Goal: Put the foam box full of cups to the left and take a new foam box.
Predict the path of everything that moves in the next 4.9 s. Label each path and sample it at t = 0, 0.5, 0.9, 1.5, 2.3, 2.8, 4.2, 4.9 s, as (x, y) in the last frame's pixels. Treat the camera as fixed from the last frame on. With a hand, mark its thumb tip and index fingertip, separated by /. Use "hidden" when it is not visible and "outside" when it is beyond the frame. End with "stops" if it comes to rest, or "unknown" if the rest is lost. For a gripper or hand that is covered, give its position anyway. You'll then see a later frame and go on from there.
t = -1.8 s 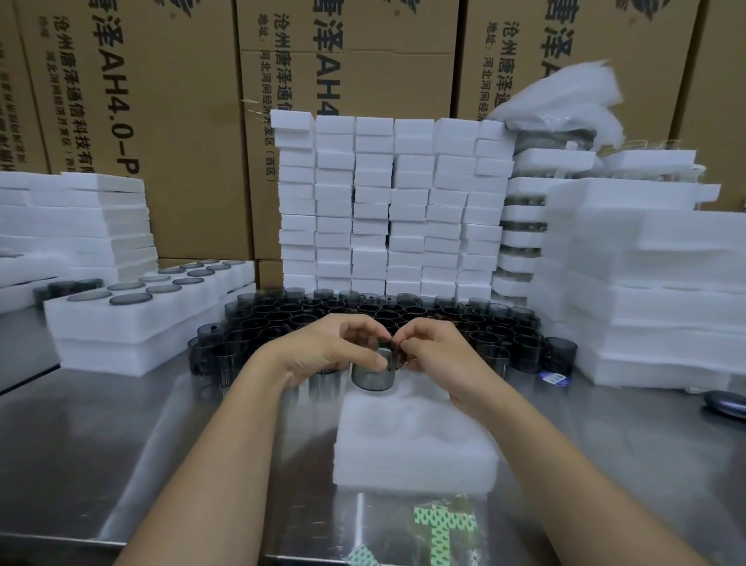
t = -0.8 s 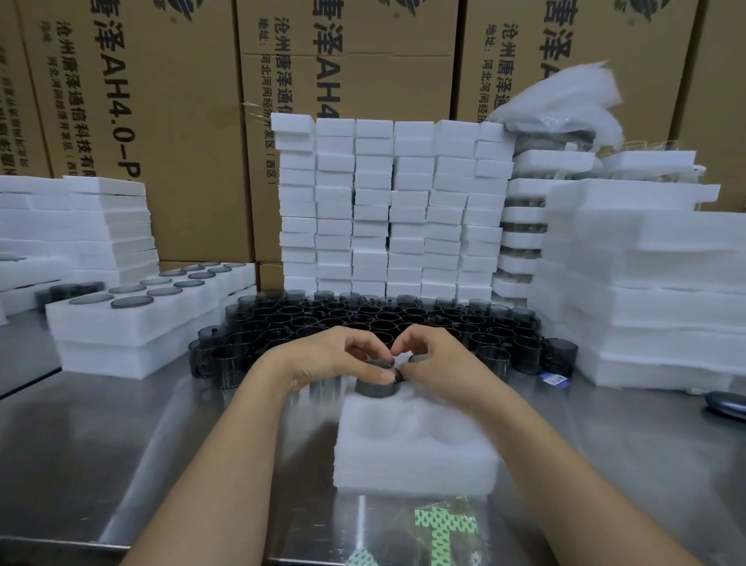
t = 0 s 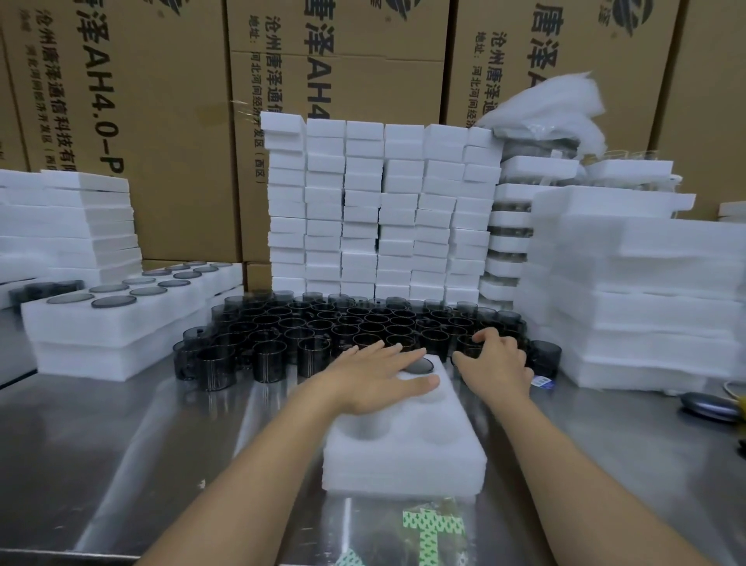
smoky glass cup: (469, 354) (451, 304) (406, 298) (395, 290) (380, 302) (398, 290) (394, 300) (397, 300)
left hand: (435, 376)/(427, 347) (405, 339)/(395, 289) (396, 326)/(392, 281) (405, 315)/(377, 282) (354, 289)/(382, 304) (378, 288)/(384, 274) (382, 286)/(378, 282) (385, 295)/(381, 290)
right hand: (457, 354)/(473, 341) (440, 321)/(452, 278) (404, 324)/(420, 272) (405, 327)/(409, 269) (377, 330)/(396, 285) (410, 295)/(393, 296) (409, 302)/(378, 319) (392, 309)/(411, 301)

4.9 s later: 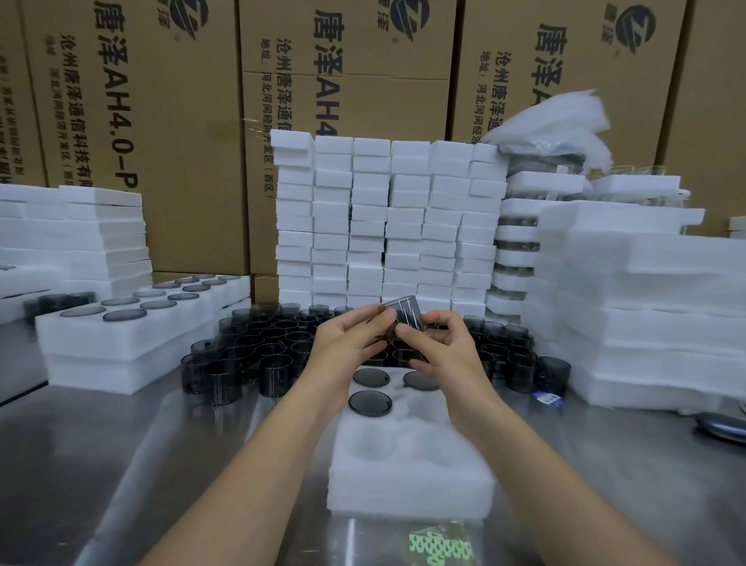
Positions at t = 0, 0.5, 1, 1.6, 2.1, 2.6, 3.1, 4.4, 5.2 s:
smoky glass cup: (403, 316) (424, 364) (431, 398) (432, 403) stops
smoky glass cup: hidden hidden hidden hidden hidden hidden hidden (399, 319) (410, 308)
left hand: (391, 311)/(387, 306) (412, 343)/(414, 333) (416, 396)/(426, 361) (419, 395)/(427, 378) (420, 408)/(424, 392) (397, 356)/(395, 366) (333, 357)/(327, 338) (414, 341)/(391, 287) (417, 332)/(391, 279)
right hand: (398, 326)/(417, 317) (433, 349)/(414, 341) (441, 401)/(414, 380) (413, 386)/(426, 395) (416, 394)/(437, 398) (416, 395)/(440, 397) (413, 381)/(435, 394) (409, 350)/(413, 315) (420, 333)/(427, 295)

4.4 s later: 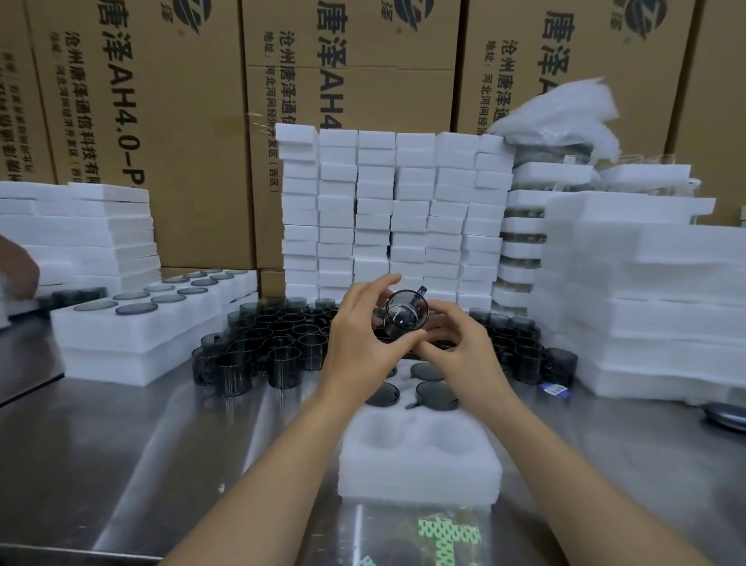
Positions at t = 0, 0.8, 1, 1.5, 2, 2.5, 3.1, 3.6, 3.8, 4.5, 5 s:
smoky glass cup: (406, 310) (417, 299) (417, 297) (397, 309) (402, 304) (414, 295) (409, 295) (412, 301) (408, 300) (409, 298) (413, 295)
left hand: (422, 332)/(398, 279) (424, 323)/(398, 271) (423, 321)/(402, 276) (372, 283)/(390, 306) (381, 288)/(397, 298) (387, 289)/(405, 290) (388, 280)/(408, 289) (392, 289)/(409, 300) (393, 289)/(401, 293) stops
right hand: (416, 342)/(420, 306) (427, 324)/(434, 286) (422, 325)/(435, 285) (408, 328)/(417, 294) (414, 321)/(425, 289) (419, 298)/(400, 308) (427, 296)/(401, 305) (409, 317)/(425, 299) (423, 300)/(408, 311) (409, 310)/(423, 302) (414, 307)/(418, 304)

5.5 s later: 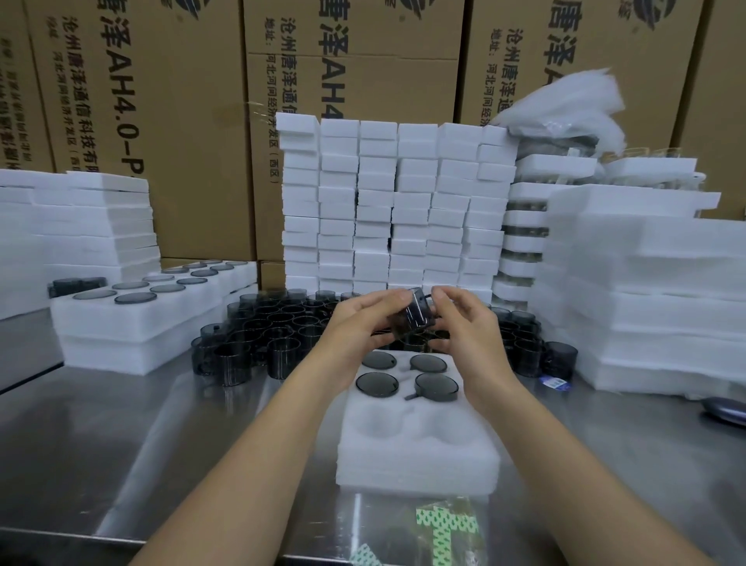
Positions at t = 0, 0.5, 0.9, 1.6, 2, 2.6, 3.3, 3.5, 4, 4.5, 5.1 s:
smoky glass cup: (411, 313) (396, 402) (378, 407) (379, 409) (380, 408) hidden hidden hidden (377, 402) stops
left hand: (410, 294)/(416, 295) (405, 391)/(415, 371) (392, 401)/(390, 378) (385, 426)/(402, 391) (404, 429)/(407, 392) (480, 437)/(458, 365) (443, 393)/(452, 380) (448, 393)/(458, 387) (355, 325)/(380, 332) (365, 348)/(364, 335) (363, 346)/(361, 352)
right hand: (439, 288)/(429, 291) (451, 296)/(430, 317) (447, 299)/(427, 321) (441, 304)/(423, 330) (437, 308)/(422, 335) (437, 314)/(426, 341) (459, 326)/(447, 349) (459, 335)/(447, 369) (462, 357)/(460, 381) (460, 359)/(449, 373) (461, 361)/(449, 374)

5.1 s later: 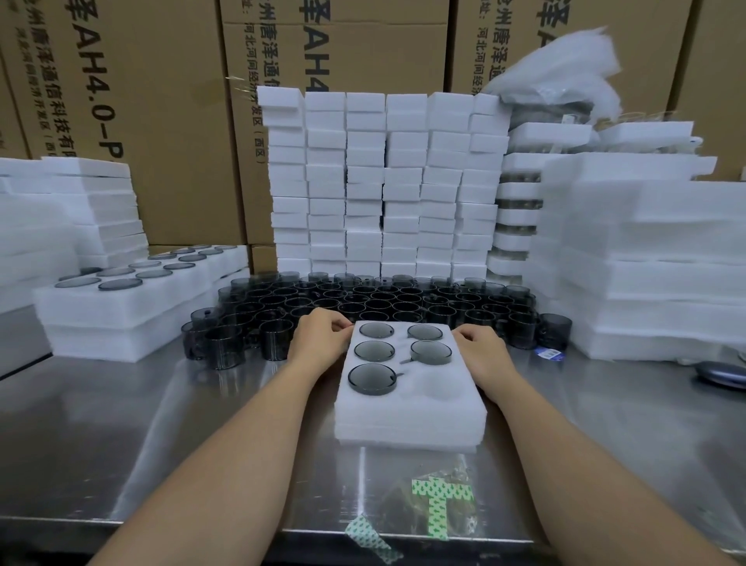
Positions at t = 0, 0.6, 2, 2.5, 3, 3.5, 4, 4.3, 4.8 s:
smoky glass cup: hidden (380, 286) (416, 273) (413, 280) (420, 271) (410, 266) (410, 266) (409, 263) (408, 270)
left hand: (357, 325)/(355, 332) (367, 295)/(366, 298) (385, 269)/(390, 270) (380, 275)/(388, 279) (393, 274)/(397, 263) (394, 255)/(392, 249) (391, 256)/(402, 260) (390, 251)/(403, 258) (391, 253)/(409, 262)
right hand: (456, 336)/(444, 349) (459, 318)/(452, 336) (418, 301)/(434, 256) (416, 295)/(425, 265) (429, 277)/(413, 268) (426, 271)/(390, 289) (406, 286)/(416, 271) (418, 274)/(403, 277) (414, 279)/(401, 279)

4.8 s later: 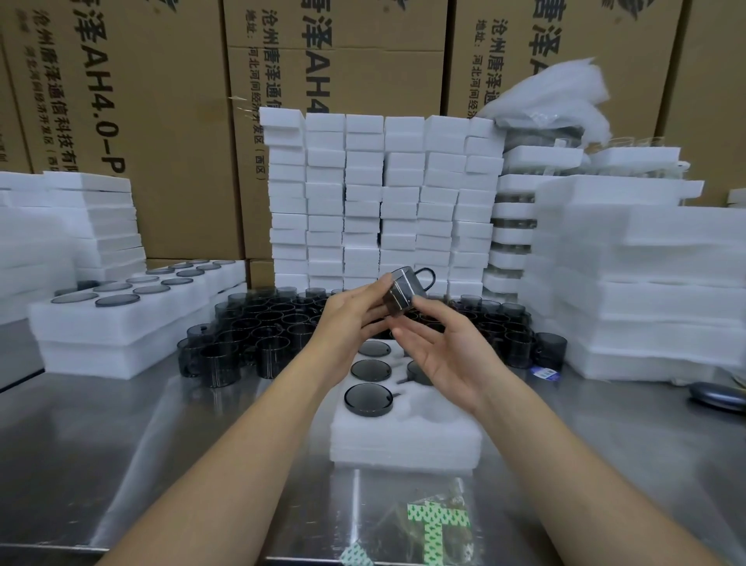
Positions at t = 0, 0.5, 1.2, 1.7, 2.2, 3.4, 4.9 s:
white six-hole foam tray: (406, 410) (406, 410) (406, 410) (406, 410) (406, 410) (406, 410) (401, 346)
smoky glass cup: (371, 370) (371, 370) (371, 370) (371, 370) (371, 370) (371, 370) (378, 304)
smoky glass cup: (417, 373) (417, 373) (417, 373) (417, 373) (417, 373) (417, 373) (425, 318)
smoky glass cup: (368, 400) (368, 400) (368, 400) (368, 400) (368, 400) hidden (363, 338)
smoky glass cup: (406, 289) (410, 292) (410, 315) (436, 391) (438, 401) (443, 411) (429, 360)
left hand: (389, 273)/(407, 282) (392, 272)/(409, 282) (407, 287)/(413, 286) (440, 370)/(448, 343) (437, 400)/(451, 377) (469, 383)/(433, 341) (401, 355)/(360, 345)
right hand: (411, 299)/(399, 299) (423, 296)/(383, 313) (415, 286)/(414, 291) (475, 289)/(444, 310) (473, 292)/(441, 313) (438, 348)/(438, 350) (478, 291)/(441, 308)

